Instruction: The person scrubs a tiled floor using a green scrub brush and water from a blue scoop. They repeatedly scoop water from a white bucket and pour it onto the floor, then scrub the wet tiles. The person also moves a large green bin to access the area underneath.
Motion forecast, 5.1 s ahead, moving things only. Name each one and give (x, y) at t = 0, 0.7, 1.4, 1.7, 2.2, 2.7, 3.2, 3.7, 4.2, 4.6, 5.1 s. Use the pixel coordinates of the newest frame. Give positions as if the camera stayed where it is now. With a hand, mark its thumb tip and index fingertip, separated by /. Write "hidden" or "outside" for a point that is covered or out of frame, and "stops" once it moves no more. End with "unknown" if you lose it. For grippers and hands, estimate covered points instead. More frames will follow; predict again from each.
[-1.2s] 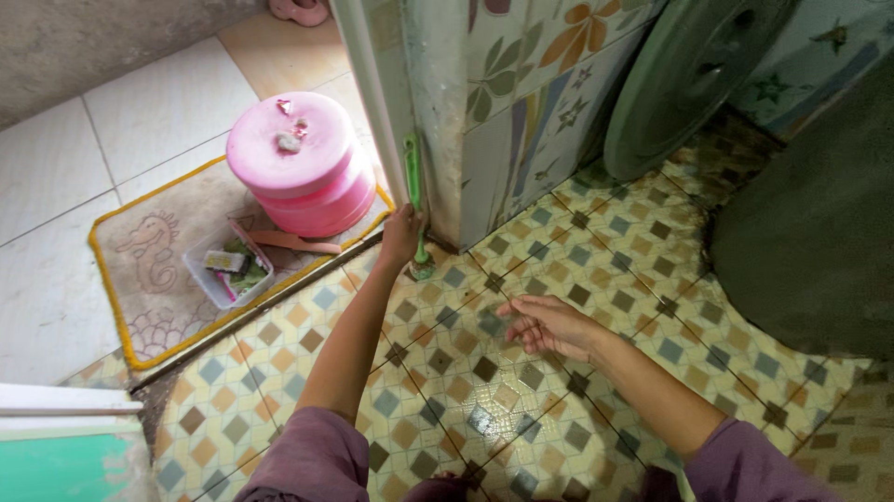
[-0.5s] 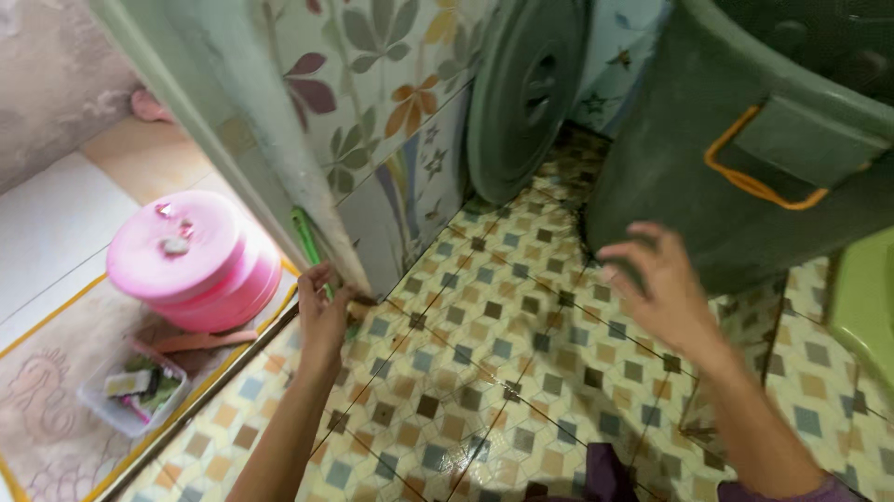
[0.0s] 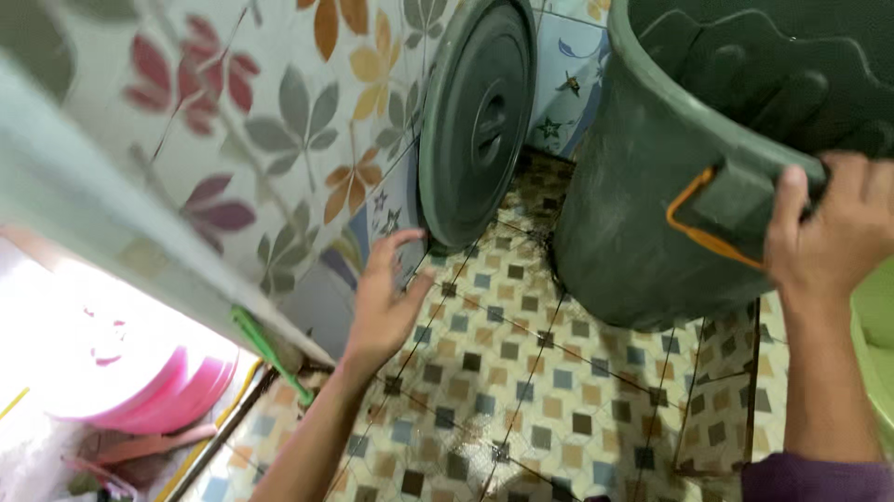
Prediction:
left hand: (432, 270)/(420, 232) (774, 86)/(739, 54) outside unknown
right hand: (798, 202)/(819, 190) outside outside unknown

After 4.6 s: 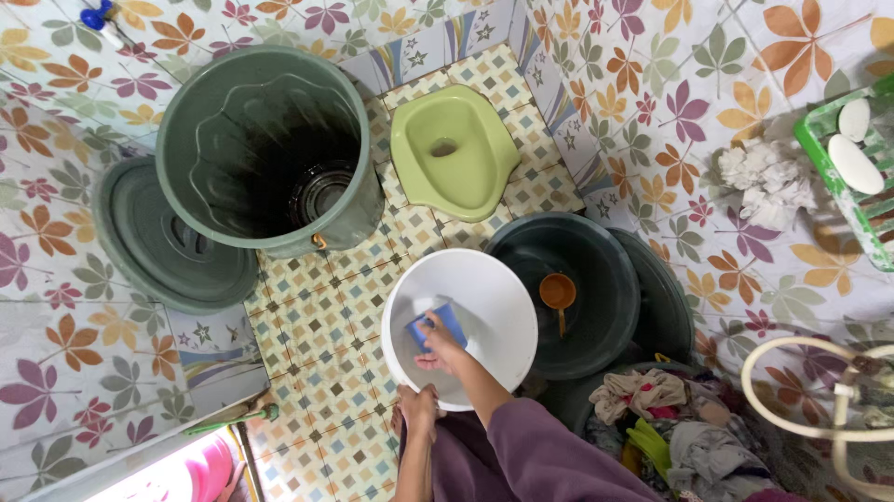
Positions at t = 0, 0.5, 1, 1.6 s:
white bucket: (460, 329) (470, 343) (427, 355) (412, 375)
blue water scoop: (437, 328) (442, 324) (481, 311) (545, 323)
left hand: (433, 390)/(420, 385) (438, 402)/(422, 394) (408, 406)/(387, 409) (395, 435)/(385, 429)
right hand: (421, 327)/(427, 317) (447, 338)/(440, 335) (559, 321)/(546, 311) (537, 322)/(543, 305)

